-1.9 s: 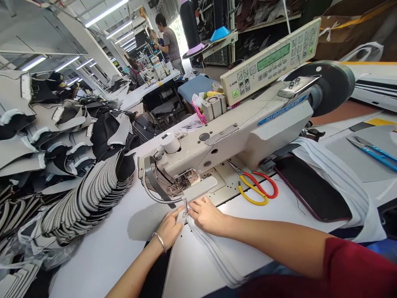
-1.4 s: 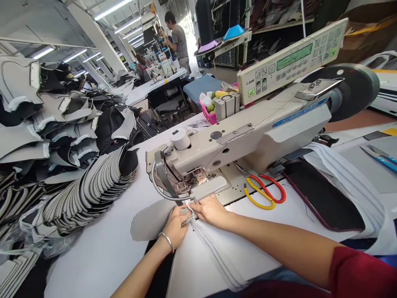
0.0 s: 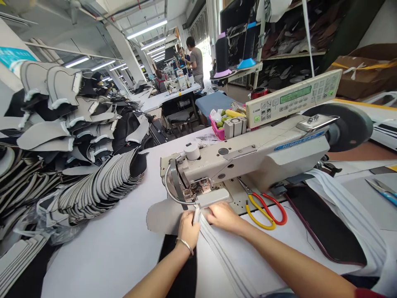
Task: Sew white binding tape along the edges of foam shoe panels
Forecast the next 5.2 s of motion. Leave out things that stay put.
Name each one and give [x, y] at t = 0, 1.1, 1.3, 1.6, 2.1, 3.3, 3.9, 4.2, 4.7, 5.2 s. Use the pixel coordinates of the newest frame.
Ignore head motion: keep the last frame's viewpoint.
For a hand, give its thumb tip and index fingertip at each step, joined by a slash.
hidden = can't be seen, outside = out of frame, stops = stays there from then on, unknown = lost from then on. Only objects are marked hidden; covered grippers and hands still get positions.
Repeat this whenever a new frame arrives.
red and yellow handled scissors: [261, 206] [259, 206] [266, 220] [227, 226] [224, 224] [260, 206] stops
white binding tape: [217, 252] [204, 278] [207, 281] [205, 277] [207, 285] [271, 231] stops
joined grey and black shoe panel: [172, 232] [167, 230] [167, 229] [168, 230] [164, 236] [165, 233] [163, 228] [162, 227] [166, 226] [169, 221]
left hand: [196, 223]/[201, 216] [197, 227]/[199, 228] [195, 227]/[198, 229] [193, 226]/[195, 228] [198, 235]/[203, 238] [193, 227]/[197, 223] [194, 223]/[194, 223] [194, 226]/[195, 222] [195, 235]/[203, 230] [196, 226]/[204, 225]
right hand: [208, 218]/[205, 214] [270, 215]/[257, 197] [260, 227]/[246, 214] [226, 239]/[217, 240] [224, 228]/[219, 232] unknown

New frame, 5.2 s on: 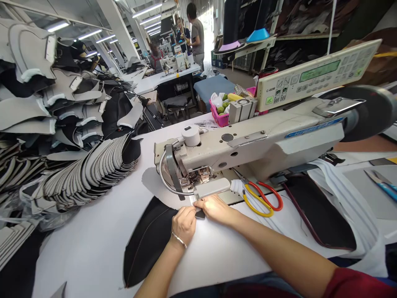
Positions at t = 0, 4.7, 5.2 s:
black foam panel with grey edge: [19, 265] [26, 286] outside
grey mesh shoe panel: [59, 292] outside outside
left hand: [192, 213]/[200, 213] outside outside
right hand: [199, 205]/[197, 208] [82, 251]/[85, 255] outside

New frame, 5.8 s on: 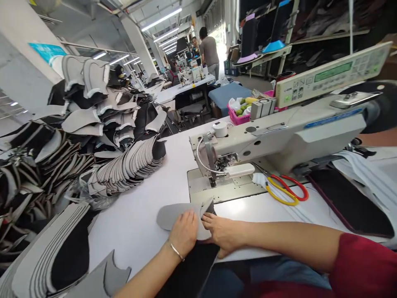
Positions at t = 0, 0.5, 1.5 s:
black foam panel with grey edge: [197, 261] [200, 247] [206, 235]
grey mesh shoe panel: [182, 219] [188, 205] [191, 196]
left hand: [192, 223]/[196, 213] [201, 216]/[208, 208] [211, 197]/[214, 191]
right hand: [216, 262]/[200, 245] [220, 243]/[206, 229] [225, 216]/[223, 213]

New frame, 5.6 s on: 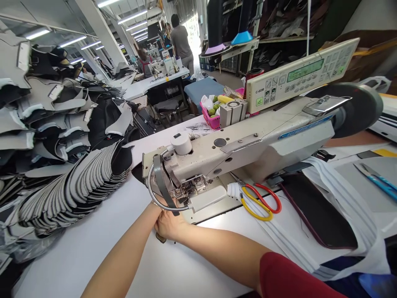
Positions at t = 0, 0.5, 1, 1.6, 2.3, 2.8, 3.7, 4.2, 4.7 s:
white binding tape: [268, 228] [268, 228] [260, 233] [205, 291] [212, 257] [208, 265] [213, 260] [215, 254] [217, 252]
black foam panel with grey edge: [140, 172] [125, 206] outside outside outside [134, 296] [147, 286] [158, 279] [171, 282]
grey mesh shoe panel: hidden [160, 189] [134, 240] [134, 240] [143, 225] [144, 228] [147, 228] [153, 224] [157, 225]
right hand: [154, 221]/[155, 208] [177, 246]/[175, 239] [262, 237]/[265, 241] [195, 255]/[187, 251] [191, 220]/[186, 215] [191, 221]/[185, 215] [187, 216]/[184, 210] [189, 205]/[187, 205] [196, 215]/[197, 213]

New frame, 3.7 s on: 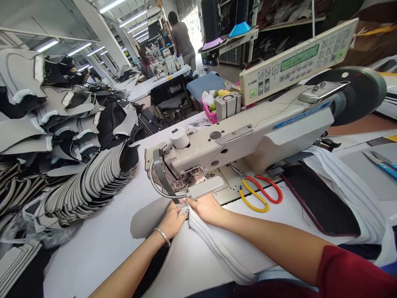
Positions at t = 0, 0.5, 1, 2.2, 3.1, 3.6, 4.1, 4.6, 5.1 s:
red and yellow handled scissors: [256, 189] [256, 189] [256, 189] [257, 194] [221, 215] [242, 209] [259, 193] stops
white binding tape: [214, 246] [215, 241] [218, 239] [206, 255] [208, 255] [223, 194] [263, 212] stops
black foam panel with grey edge: [154, 265] [163, 259] [175, 263] [154, 262] [148, 267] [154, 265] [152, 269] [142, 274] [142, 270]
grey mesh shoe panel: [153, 218] [158, 214] [162, 215] [160, 201] [160, 203] stops
left hand: [184, 214]/[188, 209] [190, 207]/[195, 209] [192, 209]/[194, 208] [192, 218]/[193, 219] [196, 228]/[199, 228] [220, 205]/[216, 192] [194, 225]/[198, 214] [186, 215]/[186, 219] [192, 215]/[193, 213]
right hand: [190, 207]/[187, 202] [191, 197]/[190, 197] [198, 206]/[199, 205] [260, 201]/[249, 183] [223, 222]/[215, 224] [248, 218]/[233, 199] [195, 204]/[184, 201] [200, 208]/[198, 210] [199, 209]/[197, 211]

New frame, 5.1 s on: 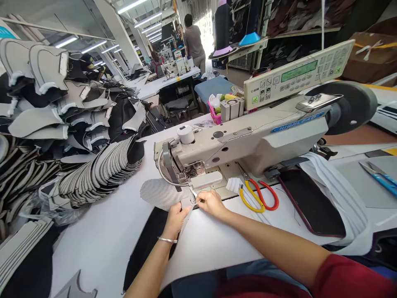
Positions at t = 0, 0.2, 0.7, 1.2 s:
black foam panel with grey edge: [144, 248] [145, 244] [150, 242] [153, 222]
grey mesh shoe panel: [163, 195] [163, 193] [165, 193] [163, 182]
left hand: [191, 206]/[192, 205] [191, 208]/[193, 206] [192, 216]/[200, 210] [191, 201]/[197, 198]

